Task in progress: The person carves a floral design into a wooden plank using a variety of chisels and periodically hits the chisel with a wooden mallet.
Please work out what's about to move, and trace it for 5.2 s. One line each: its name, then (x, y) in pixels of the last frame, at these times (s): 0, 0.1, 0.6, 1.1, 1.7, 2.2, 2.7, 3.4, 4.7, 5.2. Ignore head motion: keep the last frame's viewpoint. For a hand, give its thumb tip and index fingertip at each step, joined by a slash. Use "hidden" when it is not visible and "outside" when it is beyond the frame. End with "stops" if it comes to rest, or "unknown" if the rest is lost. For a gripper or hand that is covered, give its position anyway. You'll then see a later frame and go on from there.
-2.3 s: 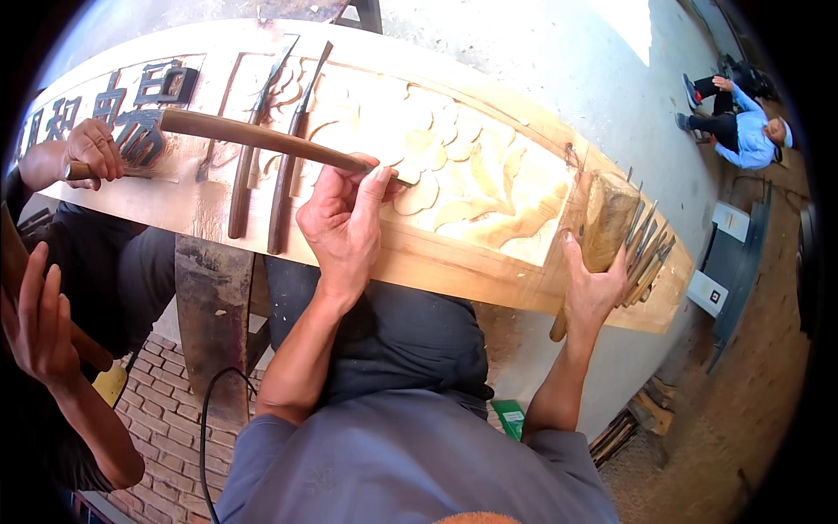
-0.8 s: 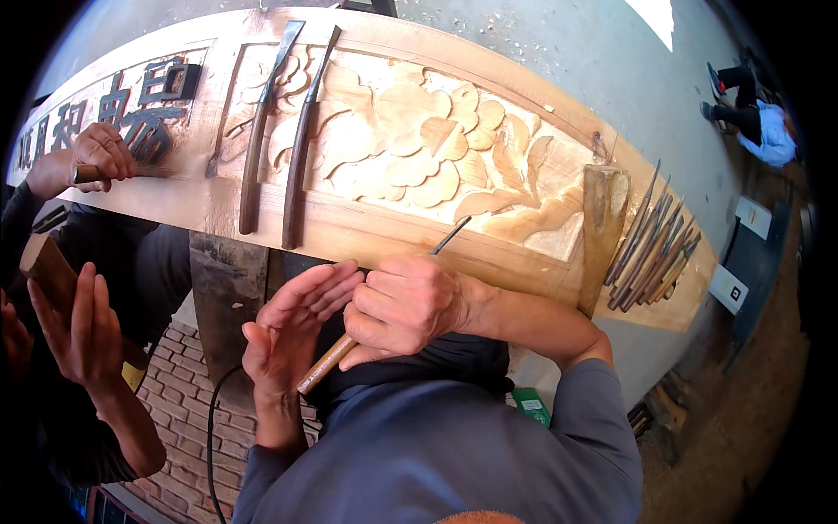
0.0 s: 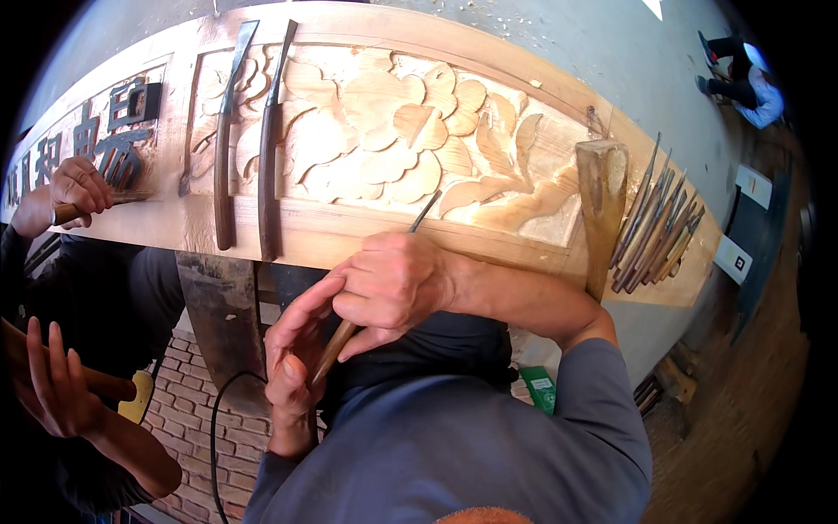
left hand: (286, 364)/(336, 278) (287, 360)/(335, 276) (292, 347)/(338, 269) (295, 332)/(343, 269) (303, 329)/(344, 270) (310, 352)/(344, 275) (307, 361)/(343, 281) (308, 332)/(344, 264) (233, 398)/(320, 282) (261, 395)/(338, 281)
right hand: (348, 346)/(371, 302) (347, 346)/(370, 300) (348, 343)/(371, 294) (348, 338)/(376, 292) (347, 333)/(375, 291) (353, 339)/(377, 295) (355, 342)/(373, 297) (346, 336)/(375, 286) (325, 339)/(353, 295) (339, 338)/(357, 294)

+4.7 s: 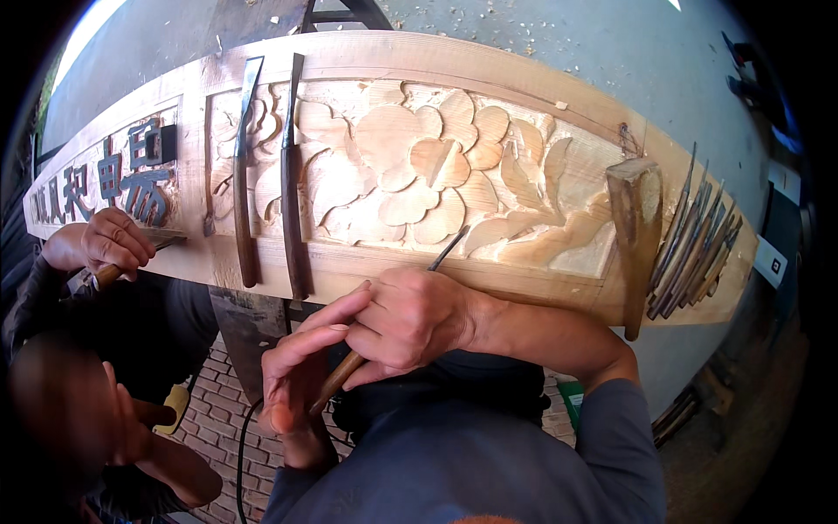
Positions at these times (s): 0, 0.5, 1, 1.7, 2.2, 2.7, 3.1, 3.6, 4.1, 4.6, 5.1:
narrow chisel with long brown wooden handle: (389, 318) (392, 322) (392, 316) (396, 301) (377, 284) (354, 241) (357, 231) (373, 273) (364, 275) (371, 244) (414, 345)
left hand: (258, 433)/(342, 327) (282, 435)/(360, 325) (286, 408)/(354, 322) (268, 382)/(352, 294) (192, 323)/(306, 267) (163, 195)/(237, 203) (124, 184)/(220, 189) (109, 332)/(188, 251) (197, 356)/(246, 265) (203, 274)/(264, 222) (208, 360)/(267, 263)
right hand: (351, 374)/(378, 334) (365, 373)/(382, 332) (367, 368)/(385, 328) (358, 355)/(381, 309) (322, 335)/(366, 288) (299, 276)/(354, 246) (311, 253)/(360, 233) (305, 292)/(375, 249) (304, 315)/(360, 283) (306, 282)/(355, 249) (371, 351)/(432, 300)

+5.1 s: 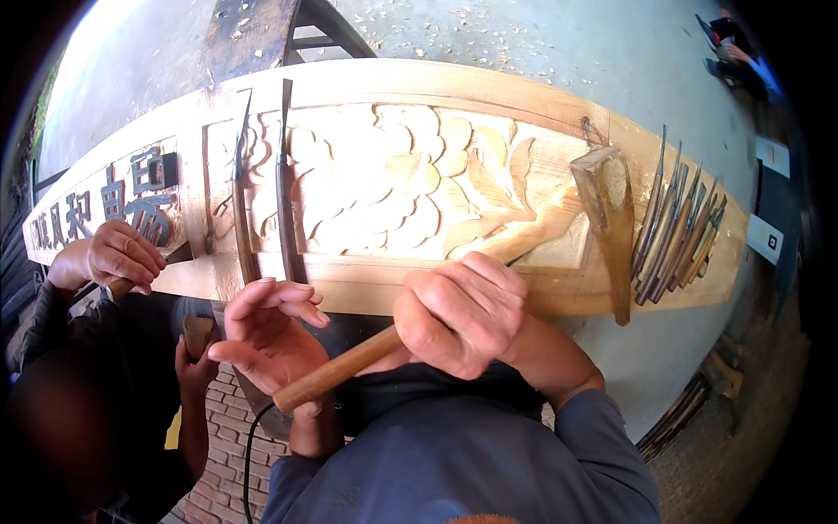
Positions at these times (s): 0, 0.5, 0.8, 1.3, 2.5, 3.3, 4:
narrow chisel with long brown wooden handle: (399, 337) (594, 302) (587, 305) (604, 300) (589, 248) (574, 283) (556, 293)
left hand: (215, 361)/(266, 274) (471, 232)/(463, 216) (464, 227)/(467, 218) (490, 281)/(491, 243) (521, 290)/(505, 211) (519, 291)/(509, 231) (521, 307)/(504, 216)
right hand: (361, 345)/(412, 295) (572, 269)/(570, 292) (561, 277)/(565, 299) (681, 342)/(603, 307) (650, 212)/(580, 257) (668, 318)/(578, 303) (609, 405)/(552, 307)

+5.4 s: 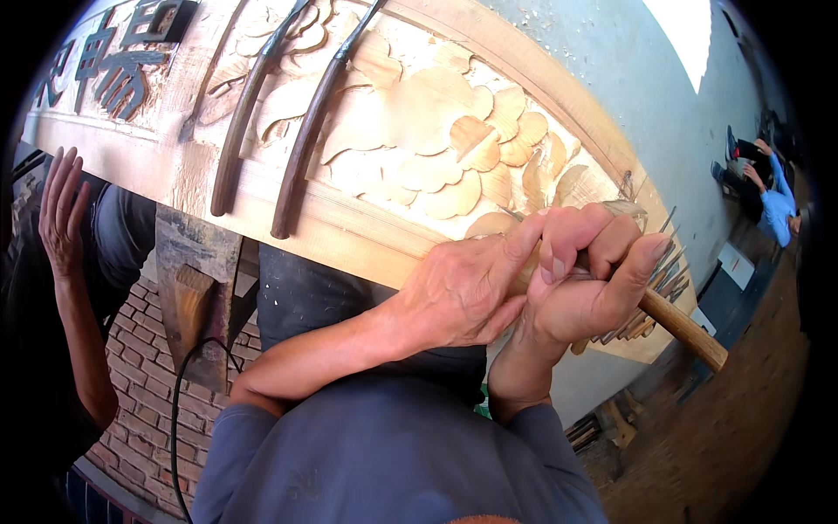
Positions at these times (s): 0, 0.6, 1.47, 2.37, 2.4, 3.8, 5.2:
narrow chisel with long brown wooden handle: (605, 272) (585, 321) (676, 295) (362, 250) (365, 248) (398, 295) (341, 201)
left hand: (519, 300)/(536, 217) (524, 308)/(555, 224) (501, 320)/(519, 251) (181, 364)/(213, 275) (185, 362)/(213, 273) (88, 414)/(135, 261) (275, 300)/(283, 294)
right hand: (668, 243)/(593, 279) (649, 386)/(577, 330) (734, 353)/(673, 258) (300, 296)/(328, 268) (300, 293)/(330, 267) (319, 310)/(380, 298) (583, 272)/(619, 269)

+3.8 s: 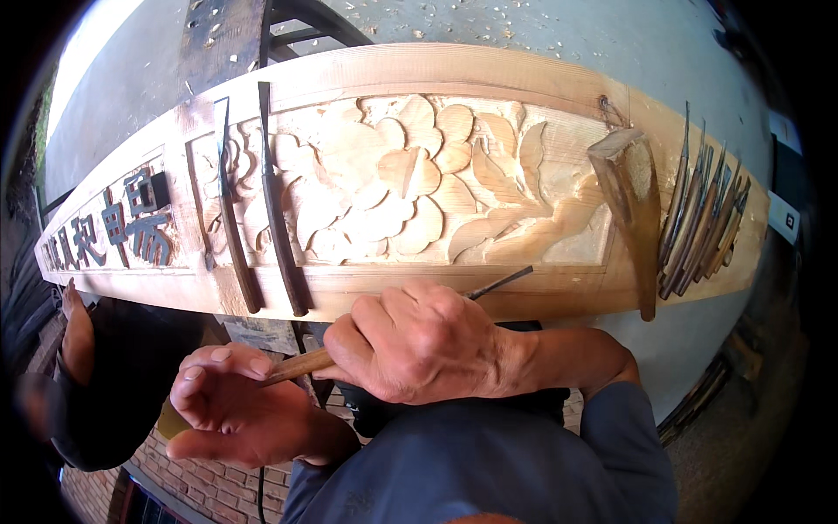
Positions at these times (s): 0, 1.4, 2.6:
narrow chisel with long brown wooden handle: (399, 333) (334, 269) (382, 122)
left hand: (178, 456)/(185, 365) (320, 360)/(332, 352) (343, 233)/(348, 230)
right hand: (337, 363)/(379, 341) (614, 231)/(651, 212) (604, 215)/(652, 188)

